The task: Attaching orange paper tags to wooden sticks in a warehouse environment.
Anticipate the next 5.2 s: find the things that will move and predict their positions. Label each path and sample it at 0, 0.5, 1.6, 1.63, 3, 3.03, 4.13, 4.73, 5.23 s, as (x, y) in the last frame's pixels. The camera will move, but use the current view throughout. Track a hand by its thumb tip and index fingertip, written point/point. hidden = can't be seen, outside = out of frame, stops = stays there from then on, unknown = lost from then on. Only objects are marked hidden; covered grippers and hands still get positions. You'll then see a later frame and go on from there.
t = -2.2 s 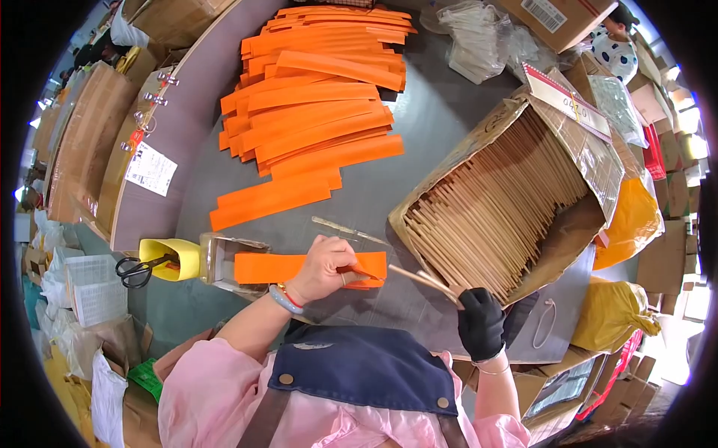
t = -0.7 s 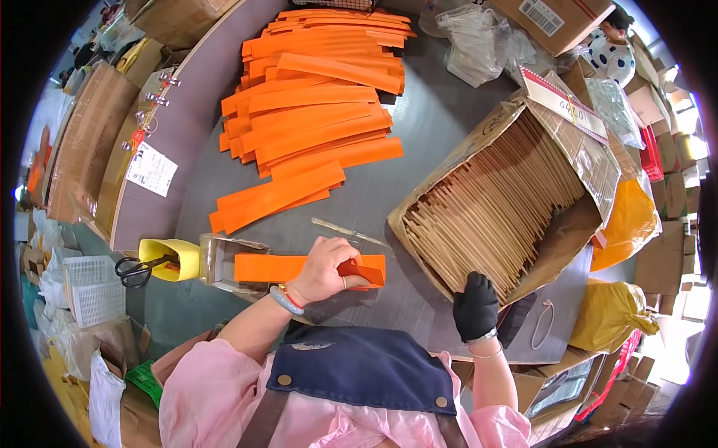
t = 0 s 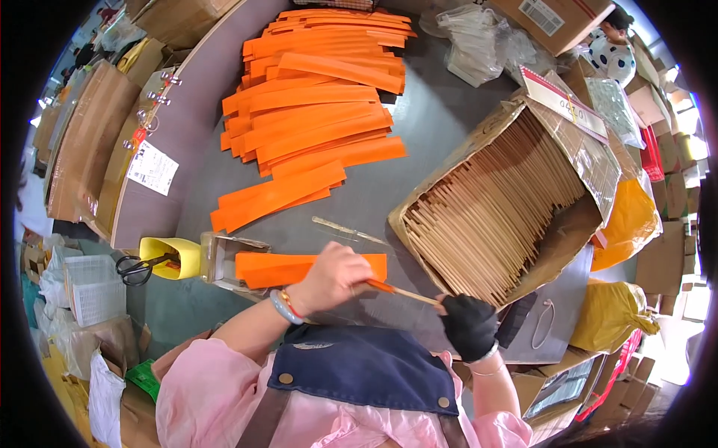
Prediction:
orange paper sleeve: (317, 274) (307, 201) (282, 175) stops
orange paper sleeve: hidden hidden (311, 267) (312, 266) (332, 245) (316, 236) (286, 210) (286, 210) hidden
orange paper sleeve: hidden hidden hidden hidden hidden hidden (310, 267) (338, 261) (281, 201)
left hand: (369, 288)/(368, 279) (364, 252)/(365, 234) (359, 276)/(354, 269) (359, 276)/(355, 269) (375, 269)/(380, 258) (367, 256)/(372, 242) (359, 277)/(355, 269) (377, 284)/(382, 276) (363, 280)/(352, 261)
right hand: (438, 307)/(438, 298) (458, 278)/(469, 262) (462, 286)/(465, 276) (460, 287)/(463, 277) (429, 292)/(439, 260) (447, 283)/(458, 259) (458, 301)/(455, 289) (415, 295)/(434, 254) (469, 276)/(474, 267)

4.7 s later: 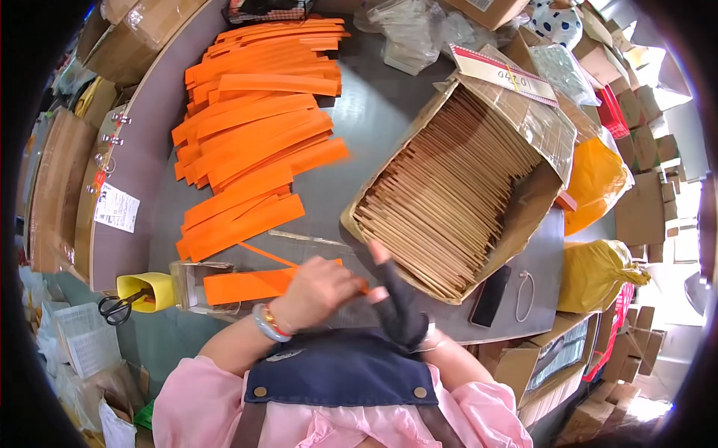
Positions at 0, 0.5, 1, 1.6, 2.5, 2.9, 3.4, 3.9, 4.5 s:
orange paper sleeve: (303, 269) (242, 219) (242, 219) (242, 219) hidden hidden hidden hidden hidden
orange paper sleeve: hidden (278, 284) (274, 281) (325, 267) (241, 220) stops
orange paper sleeve: hidden hidden hidden hidden (278, 280) (278, 279) (279, 280) (278, 281) (295, 241)
left hand: (342, 285)/(345, 276) (331, 283)/(317, 267) (329, 282)/(319, 277) (365, 280)/(360, 277) (334, 290)/(319, 273) (326, 284)/(320, 277) (327, 280)/(323, 273) (323, 282)/(318, 275) (333, 258)/(337, 243)
right hand: (379, 289)/(391, 246) (437, 263)/(441, 253) (415, 293)/(407, 276) (399, 257)/(386, 243) (431, 267)/(438, 256) (437, 285)/(436, 282) (439, 288)/(438, 285) (432, 293)/(434, 289) (406, 265)/(418, 231)

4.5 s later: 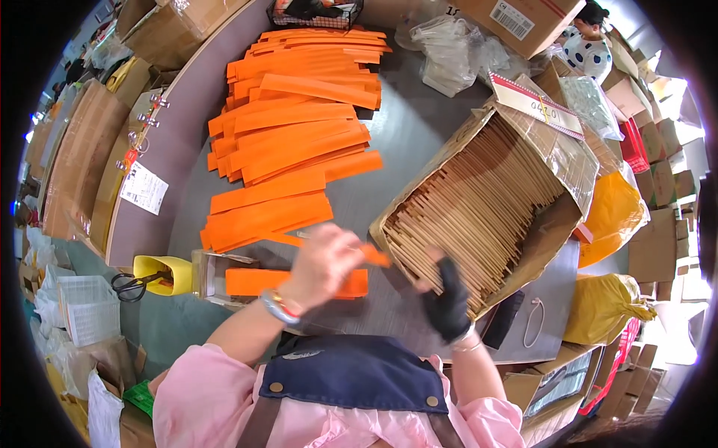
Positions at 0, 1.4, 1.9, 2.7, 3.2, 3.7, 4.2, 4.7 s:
orange paper sleeve: (320, 245) (273, 223) (273, 223) hidden hidden hidden hidden hidden
orange paper sleeve: hidden (296, 282) (327, 259) (285, 232) (285, 232) (285, 232) hidden hidden
orange paper sleeve: hidden hidden hidden (296, 283) (296, 281) (299, 282) (291, 237) (283, 234)
pair of wooden sticks: hidden hidden hidden (420, 272) (412, 300) (405, 304) hidden hidden
left hand: (356, 266)/(361, 252) (351, 296)/(345, 287) (364, 287)/(369, 275) (355, 294)/(344, 274) (352, 294)/(343, 283) (360, 300)/(356, 289) (349, 268)/(353, 252) (349, 292)/(337, 278)
right hand: (426, 280)/(441, 248) (421, 306)/(415, 296) (406, 290)/(425, 257) (449, 293)/(450, 287) (440, 319)/(437, 301) (430, 318)/(428, 306) (432, 292)/(441, 268) (456, 285)/(460, 280)

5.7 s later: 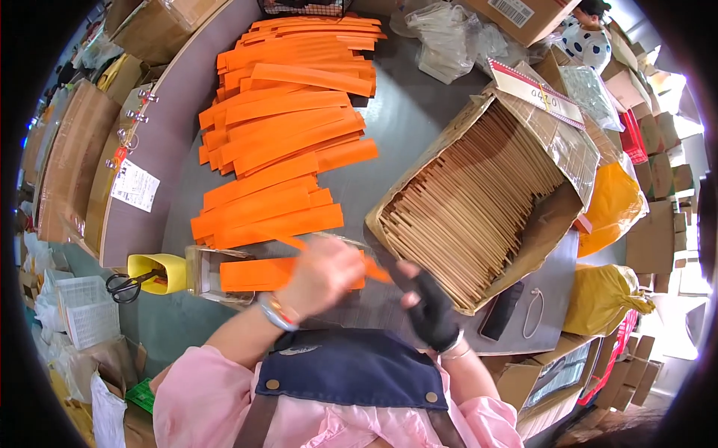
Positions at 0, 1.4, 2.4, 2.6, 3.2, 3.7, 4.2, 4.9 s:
orange paper sleeve: (325, 253) (278, 215) (278, 215) (278, 215) (278, 215) hidden hidden hidden
orange paper sleeve: hidden (292, 277) (292, 275) (291, 278) (333, 271) (251, 168) stops
pair of wooden sticks: hidden hidden (391, 291) (389, 294) (409, 300) hidden hidden hidden
left hand: (354, 272)/(355, 261) (342, 282)/(336, 269) (339, 282)/(333, 274) (341, 286)/(334, 278) (366, 292)/(371, 286) (335, 271)/(339, 256) (340, 281)/(344, 263) (343, 277)/(333, 267)
right hand: (409, 293)/(419, 267) (462, 273)/(467, 261) (430, 304)/(421, 292) (430, 310)/(416, 293) (410, 306)/(421, 273) (449, 282)/(454, 279) (477, 335)/(483, 332) (438, 289)/(444, 279)

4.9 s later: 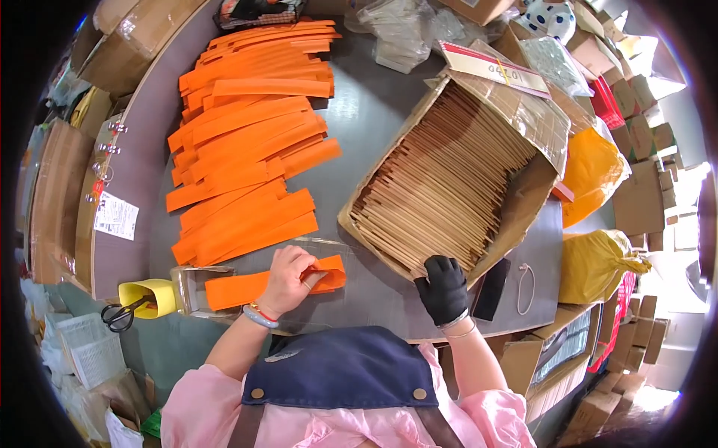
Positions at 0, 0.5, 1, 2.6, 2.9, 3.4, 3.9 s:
orange paper sleeve: (274, 283) (274, 284) (274, 283) (237, 209) stops
pair of wooden sticks: hidden hidden hidden hidden hidden (398, 267) (376, 285)
left hand: (324, 278)/(313, 269) (331, 289)/(318, 272) (332, 284)/(322, 271) (329, 283)/(324, 259) (332, 287)/(318, 268) (324, 286)/(315, 278) (325, 288)/(319, 281)
right hand: (422, 277)/(426, 266) (424, 275)/(428, 269) (428, 275)/(430, 266) (424, 245)/(435, 217) (423, 250)/(426, 239) (426, 277)/(426, 271) (404, 298)/(399, 283)

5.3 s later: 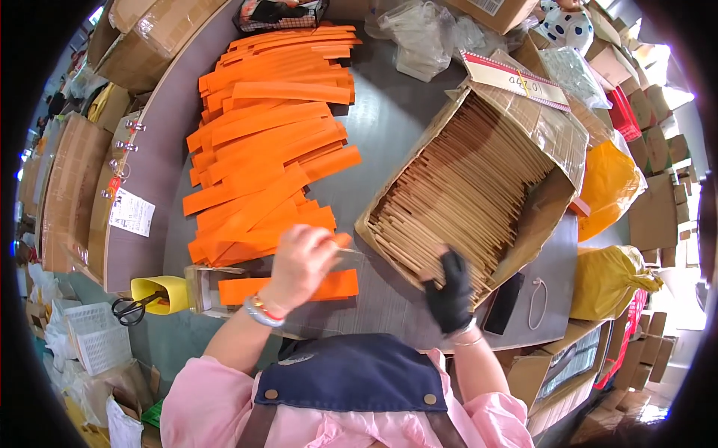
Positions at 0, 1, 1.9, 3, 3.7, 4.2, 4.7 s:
orange paper sleeve: hidden (284, 289) (270, 224) (248, 218) stops
orange paper sleeve: hidden hidden hidden (297, 297) (224, 203) stops
pair of wooden sticks: hidden hidden hidden hidden hidden (417, 226) (401, 291)
left hand: (343, 275)/(346, 257) (335, 290)/(328, 283) (332, 266)/(329, 252) (351, 300)/(345, 294) (338, 286)/(334, 268) (327, 294)/(309, 282) (335, 290)/(326, 282)
right hand: (418, 280)/(430, 248) (436, 302)/(431, 288) (430, 270)/(437, 250) (409, 311)/(405, 297) (447, 257)/(453, 247) (435, 261)/(439, 248) (431, 299)/(428, 292)

